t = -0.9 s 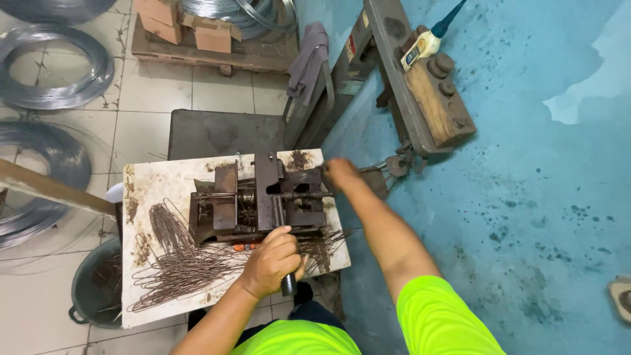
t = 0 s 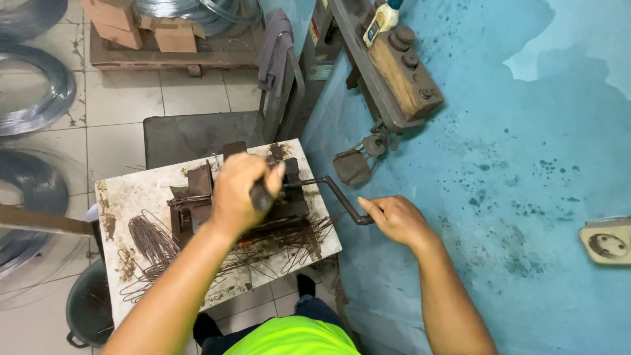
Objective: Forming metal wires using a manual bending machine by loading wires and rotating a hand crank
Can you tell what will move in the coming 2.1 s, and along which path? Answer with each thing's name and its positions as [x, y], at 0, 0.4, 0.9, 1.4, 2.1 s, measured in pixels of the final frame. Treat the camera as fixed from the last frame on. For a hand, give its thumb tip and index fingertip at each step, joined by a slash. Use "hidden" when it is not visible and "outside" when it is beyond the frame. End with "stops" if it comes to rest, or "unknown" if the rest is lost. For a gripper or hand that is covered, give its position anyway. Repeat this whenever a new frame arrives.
black metal hand crank: [342, 199] [335, 204] [333, 204] [325, 199] [325, 199]
black clamp lever with long handle: [261, 194] [223, 98] [221, 78] stops
left hand: [282, 172]/[268, 185] [235, 116]/[217, 89] [233, 202]/[224, 202] [174, 215]/[176, 201] [174, 255]/[171, 257]
right hand: [361, 203]/[376, 226] [342, 226]/[352, 239] [336, 223]/[344, 230] [325, 235]/[328, 223] [262, 284]/[263, 276]

